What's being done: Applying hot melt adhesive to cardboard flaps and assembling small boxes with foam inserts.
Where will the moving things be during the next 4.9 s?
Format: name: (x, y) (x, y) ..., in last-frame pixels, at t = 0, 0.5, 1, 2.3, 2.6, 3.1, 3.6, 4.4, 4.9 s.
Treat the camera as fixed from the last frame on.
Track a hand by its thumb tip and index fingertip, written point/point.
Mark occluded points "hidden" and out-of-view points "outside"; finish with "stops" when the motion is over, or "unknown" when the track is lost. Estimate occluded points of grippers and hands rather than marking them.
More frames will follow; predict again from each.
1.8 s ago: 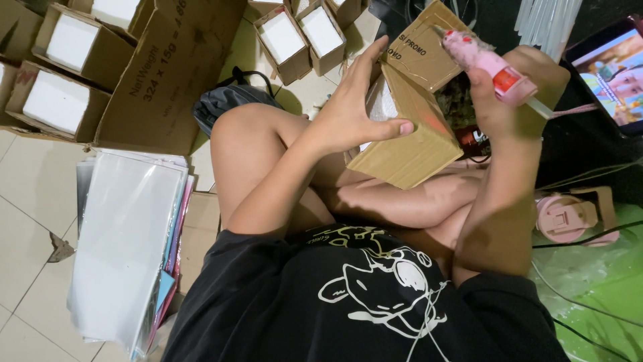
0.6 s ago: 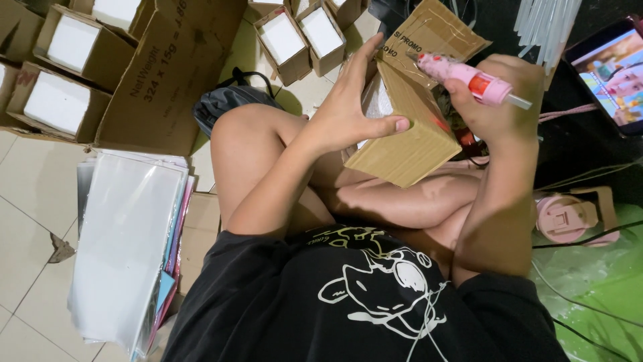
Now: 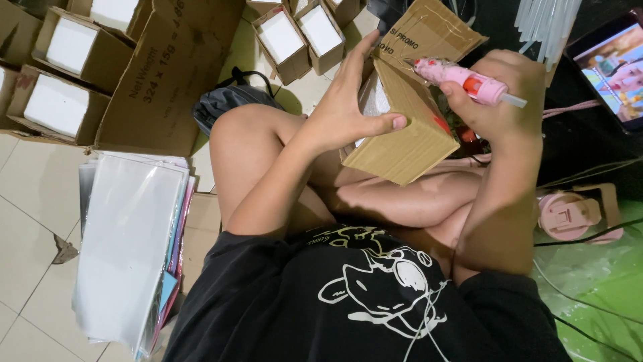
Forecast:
small cardboard box with white foam insert: (405, 113) (405, 112) (404, 110) (400, 105) (400, 104) (400, 104) (398, 101) (400, 104) (403, 109)
pink hot glue gun: (463, 80) (495, 66) (502, 63) (469, 80) (482, 71) (502, 62) (484, 73) (506, 63) (503, 60)
left hand: (402, 123)/(374, 34) (402, 121)/(374, 34) (402, 121)/(374, 32) (395, 111)/(366, 25) (394, 110)/(363, 24) (394, 111)/(364, 24) (392, 110)/(363, 21) (395, 113)/(366, 23) (399, 119)/(373, 28)
right hand: (446, 88)/(470, 80) (472, 67)/(495, 82) (483, 67)/(499, 74) (453, 86)/(474, 84) (461, 76)/(487, 80) (480, 63)/(504, 82) (463, 74)/(490, 84) (485, 65)/(511, 85) (485, 65)/(497, 63)

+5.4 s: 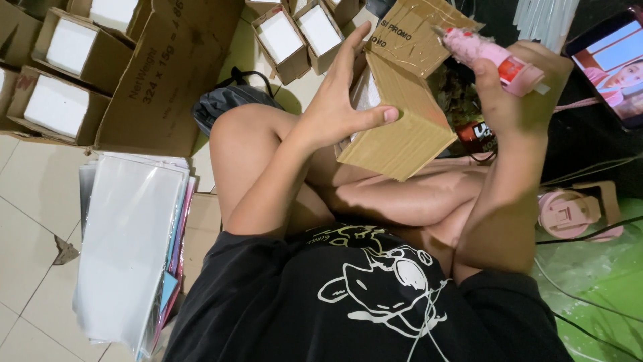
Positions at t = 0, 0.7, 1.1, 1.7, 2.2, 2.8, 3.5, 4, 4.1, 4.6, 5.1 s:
small cardboard box with white foam insert: (400, 106) (398, 102) (397, 102) (397, 99) (388, 84) (391, 85) (391, 85) (392, 85) (391, 84) (390, 76) (388, 79)
pink hot glue gun: (494, 60) (481, 66) (496, 59) (518, 50) (525, 32) (490, 22) (484, 22) (482, 24) (482, 24) (492, 28) (497, 34)
left hand: (394, 114)/(366, 26) (393, 109)/(361, 23) (393, 109)/(360, 22) (394, 108)/(358, 23) (371, 79)/(335, 14) (374, 79)/(337, 14) (374, 80)/(337, 14) (374, 80)/(339, 15) (373, 80)/(338, 13) (365, 69)/(327, 6) (361, 72)/(322, 11)
right hand: (475, 62)/(495, 77) (462, 66)/(484, 77) (480, 62)/(493, 64) (522, 63)/(514, 77) (516, 46)/(546, 31) (483, 28)/(505, 8) (478, 30)/(496, 16) (475, 30)/(498, 14) (474, 31)/(504, 6) (491, 37)/(512, 16) (466, 139)/(474, 139)

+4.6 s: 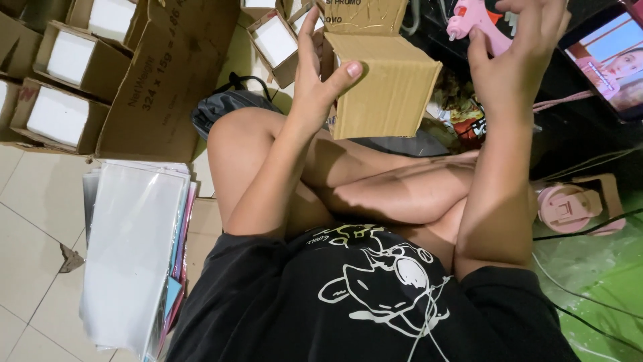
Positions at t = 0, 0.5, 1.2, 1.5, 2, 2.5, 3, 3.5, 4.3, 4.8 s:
small cardboard box with white foam insert: (380, 75) (378, 78) (378, 83) (379, 81) (377, 82) (376, 82) (376, 82) (376, 78) (362, 64) (366, 63)
left hand: (355, 69)/(316, 8) (351, 72)/(310, 13) (351, 75)/(313, 16) (351, 76)/(313, 16) (349, 75)/(312, 16) (349, 75)/(310, 17) (348, 75)/(309, 17) (349, 74)/(309, 14) (344, 66)/(281, 7) (269, 62)/(286, 5)
right hand: (479, 33)/(498, 12) (455, 135)/(462, 135) (457, 349)/(463, 346) (453, 345)/(459, 348) (455, 327)/(491, 337) (497, 348)/(522, 346) (502, 348)/(523, 343) (474, 341)/(523, 330) (332, 126)/(362, 70) (358, 130)/(394, 63)

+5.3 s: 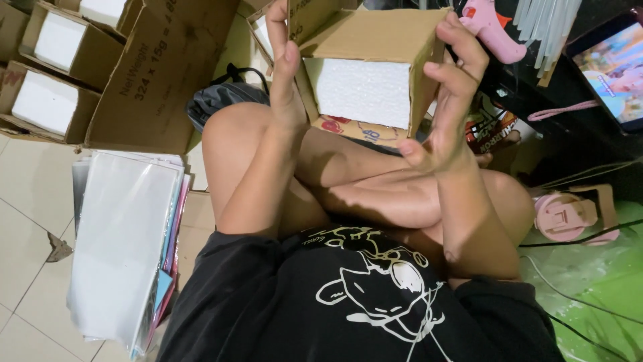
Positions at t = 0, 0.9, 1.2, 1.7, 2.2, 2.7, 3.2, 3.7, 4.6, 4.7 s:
small cardboard box with white foam insert: (367, 70) (385, 77) (387, 79) (395, 79) (404, 83) (404, 83) (404, 88) (402, 101) (414, 98) (413, 100)
left hand: (296, 52)/(301, 1) (311, 73)/(311, 5) (307, 77)/(336, 10) (346, 125)/(364, 21) (365, 124)/(386, 51) (391, 120)/(385, 69) (394, 140)/(384, 78) (369, 105)/(372, 77) (398, 151)/(375, 27) (395, 152)/(376, 30)
right hand: (398, 140)/(422, 64) (437, 118)/(452, 83) (430, 122)/(454, 86) (458, 114)/(472, 79) (468, 115)/(479, 70) (462, 109)/(476, 62) (462, 108)/(475, 66) (456, 82)/(458, 62) (491, 55)/(444, 29) (500, 53)/(443, 31)

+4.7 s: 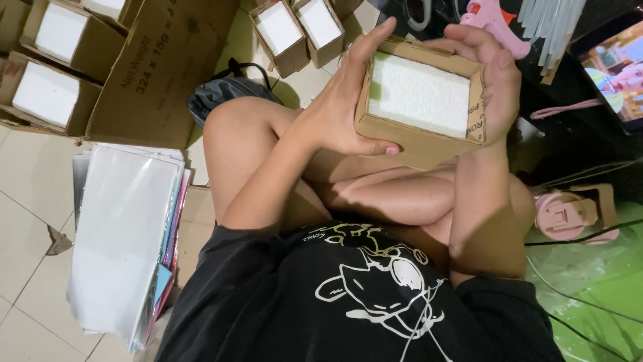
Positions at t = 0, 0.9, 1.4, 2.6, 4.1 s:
small cardboard box with white foam insert: (420, 101) (412, 109) (433, 60) (418, 61) (414, 43)
left hand: (400, 152)/(385, 30) (390, 152)/(386, 35) (385, 73)/(373, 9) (386, 84)/(383, 50) (370, 54)/(369, 40)
right hand: (509, 55)/(452, 32) (505, 60)/(446, 52) (497, 84)/(510, 32) (383, 116)/(441, 19) (423, 64)/(428, 51)

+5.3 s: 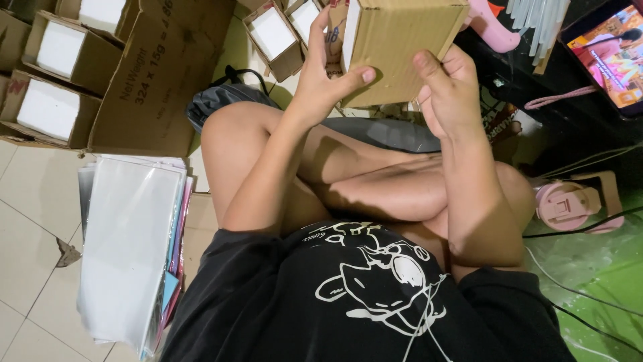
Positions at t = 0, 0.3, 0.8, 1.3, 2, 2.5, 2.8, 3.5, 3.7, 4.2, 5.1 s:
small cardboard box with white foam insert: (396, 46) (398, 48) (397, 49) (394, 34) (389, 52) (411, 58) (410, 61) (422, 54) (422, 54) (416, 62) (396, 34)
left hand: (371, 76)/(334, 5) (375, 81)/(342, 12) (373, 88)/(333, 7) (376, 72)/(299, 11) (394, 81)/(329, 12) (408, 101)/(356, 25) (409, 104)/(364, 25) (417, 97)/(356, 7) (415, 93)/(367, 9) (418, 106)/(385, 18) (377, 63)/(363, 39)
right hand: (421, 59)/(415, 44) (417, 63)/(417, 48) (420, 78)/(419, 49) (415, 67)/(419, 36) (425, 54)/(452, 4) (431, 73)/(456, 1) (458, 69)/(456, 5) (494, 51)/(475, 6) (500, 43)/(475, 8) (429, 59)/(444, 65) (420, 65)/(432, 33)

